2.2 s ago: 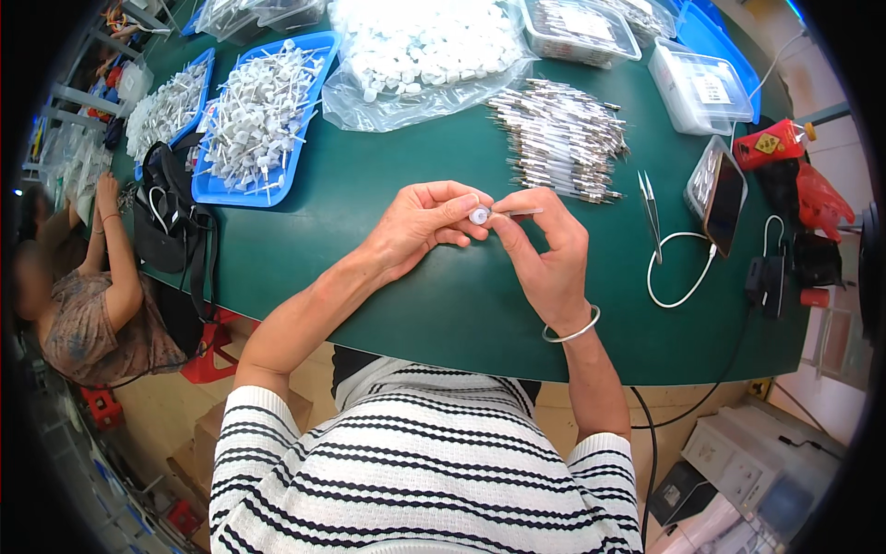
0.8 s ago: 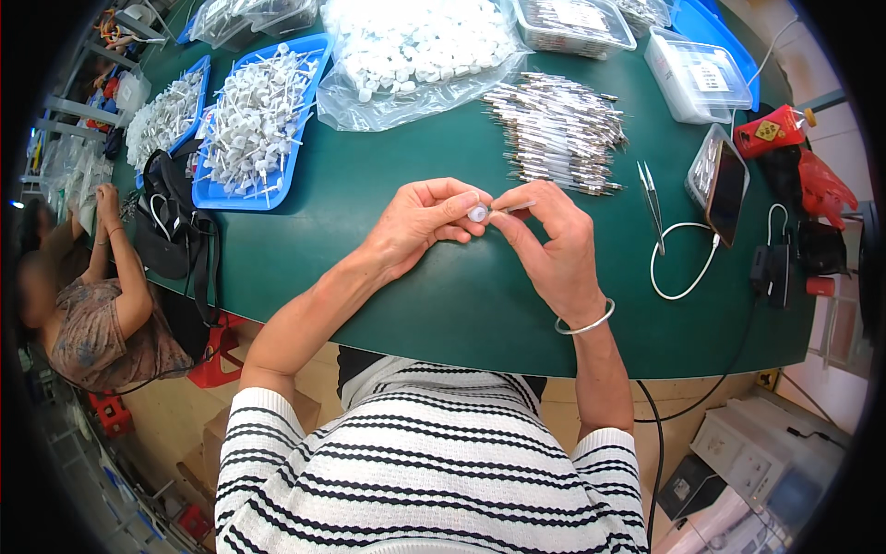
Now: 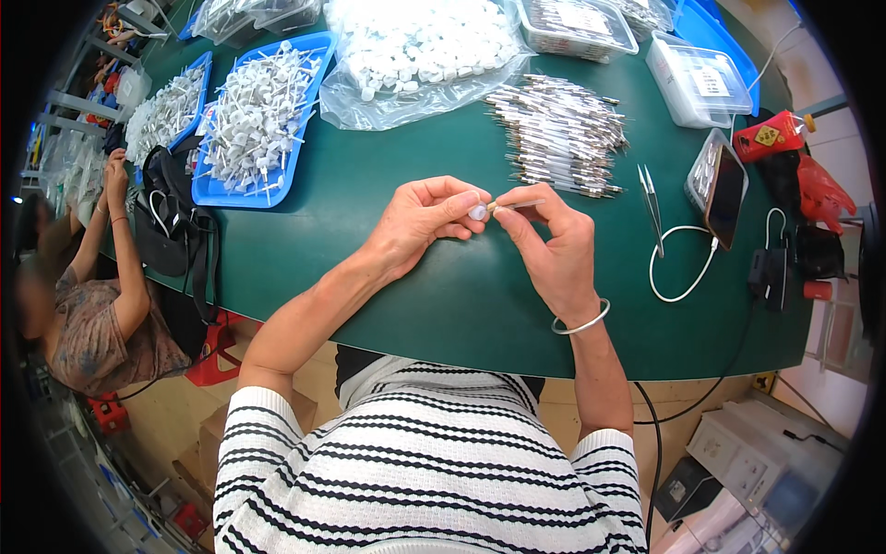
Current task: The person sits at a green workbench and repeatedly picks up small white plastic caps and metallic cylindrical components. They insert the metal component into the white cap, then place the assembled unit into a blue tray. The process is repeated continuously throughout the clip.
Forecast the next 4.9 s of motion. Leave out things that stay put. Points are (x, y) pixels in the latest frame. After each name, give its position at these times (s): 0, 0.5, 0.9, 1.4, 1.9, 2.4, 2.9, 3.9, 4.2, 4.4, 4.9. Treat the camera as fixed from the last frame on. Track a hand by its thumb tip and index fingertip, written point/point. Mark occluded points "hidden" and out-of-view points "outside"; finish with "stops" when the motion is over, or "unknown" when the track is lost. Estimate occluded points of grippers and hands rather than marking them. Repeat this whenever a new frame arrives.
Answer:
small white plastic cap: (478, 212) (479, 212) (476, 206) (484, 202) (485, 211) (487, 204) (494, 222) (500, 210) (492, 217) (489, 217) hidden
thin metallic cylindrical component: (515, 205) (515, 206) (511, 209) (501, 211) (502, 219) (510, 216) (505, 227) (515, 213) (505, 221) (504, 223) hidden
left hand: (473, 194)/(483, 200) (471, 193)/(482, 199) (469, 191)/(480, 194) (476, 207)/(485, 188) (476, 214)/(485, 202) (478, 213)/(483, 193) (480, 234)/(489, 215) (467, 207)/(465, 197) (481, 213)/(481, 222) (474, 206)/(480, 221) (278, 121)/(285, 126)
right hand: (500, 214)/(508, 206) (499, 215)/(503, 206) (498, 215)/(497, 203) (501, 216)/(504, 212) (497, 221)/(508, 224) (496, 216)/(502, 214) (499, 232)/(492, 232) (504, 219)/(511, 207) (496, 226)/(504, 215) (494, 225)/(500, 216) (565, 200)/(563, 187)

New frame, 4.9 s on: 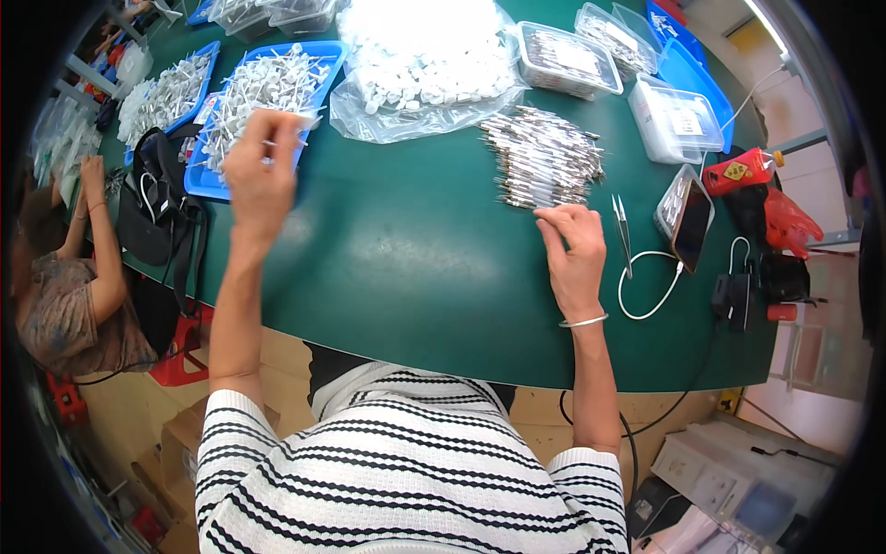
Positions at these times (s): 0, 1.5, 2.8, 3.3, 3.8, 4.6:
small white plastic cap: hidden (471, 201) (476, 212) stops
thin metallic cylindrical component: hidden (534, 207) (527, 216) (526, 217) (521, 219) (517, 219)
left hand: (292, 119)/(297, 125) (473, 209)/(474, 197) (467, 208)/(479, 201) (468, 207)/(480, 202) stops
right hand: (545, 222)/(544, 210) (534, 210)/(524, 201) (515, 218)/(517, 209) (510, 219)/(514, 212) (506, 219)/(510, 214) (501, 221)/(510, 216)

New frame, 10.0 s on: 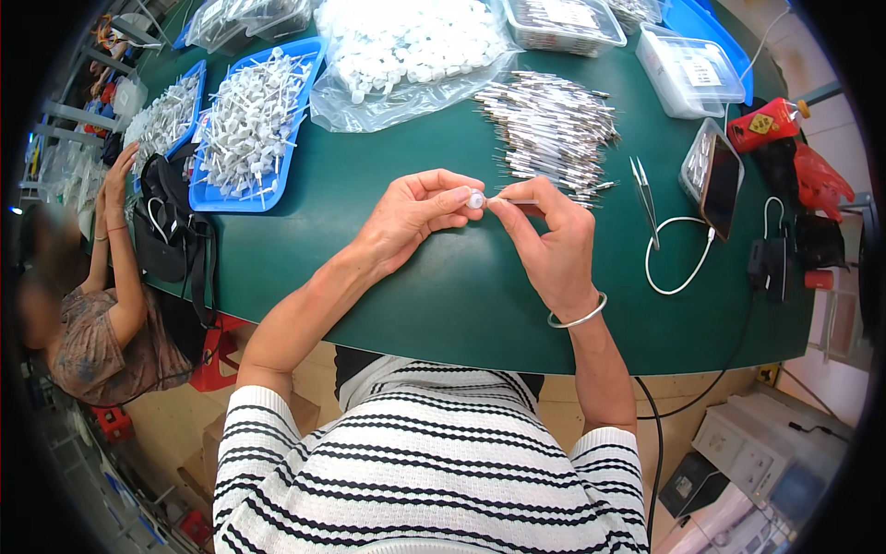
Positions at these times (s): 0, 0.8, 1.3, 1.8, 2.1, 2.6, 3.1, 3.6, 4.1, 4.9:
thin metallic cylindrical component: (515, 202) (516, 200) (515, 203) (514, 202) (514, 203) (512, 208) (500, 207) stops
right hand: (499, 205)/(510, 202) (499, 203)/(508, 200) (499, 203)/(506, 200) (496, 204)/(508, 203) (495, 205)/(507, 203) (498, 213)/(501, 205) (498, 214)/(501, 209) (496, 213)/(499, 212) (495, 215)/(494, 208) (494, 213)/(495, 201)

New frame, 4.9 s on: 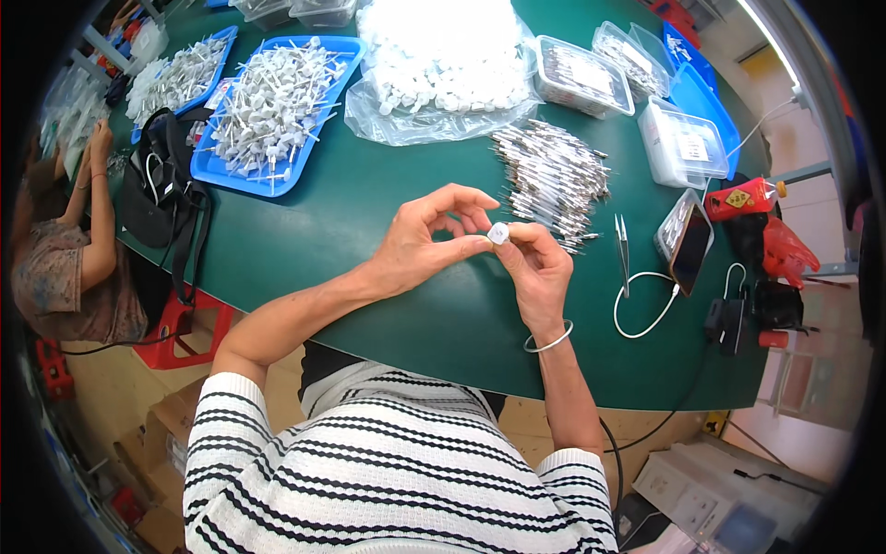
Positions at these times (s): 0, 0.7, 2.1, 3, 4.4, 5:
thin metallic cylindrical component: hidden hidden (516, 226) (537, 233) (524, 239) (528, 242)
left hand: (486, 243)/(490, 217) (482, 227)/(482, 227) (477, 235)/(480, 209) (477, 207)/(476, 217) (490, 221)/(490, 223) (476, 213)/(477, 215)
right hand: (496, 244)/(498, 233) (491, 248)/(501, 242) (509, 235)/(513, 227) (513, 238)/(517, 224) stops

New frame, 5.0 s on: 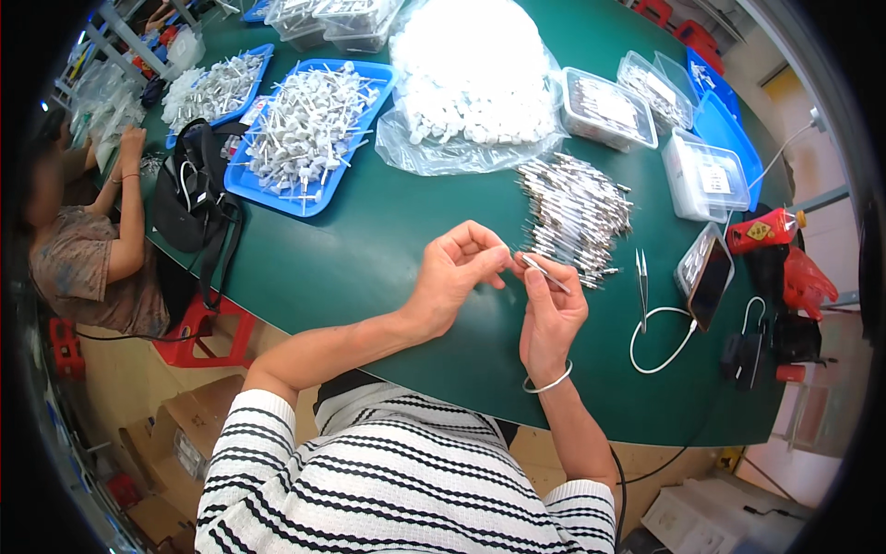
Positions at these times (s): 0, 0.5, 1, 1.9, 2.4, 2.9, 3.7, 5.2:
left hand: (498, 245)/(498, 246) (443, 135)/(435, 133) (499, 249)/(500, 254) (493, 250)/(510, 246) (495, 252)/(512, 251) stops

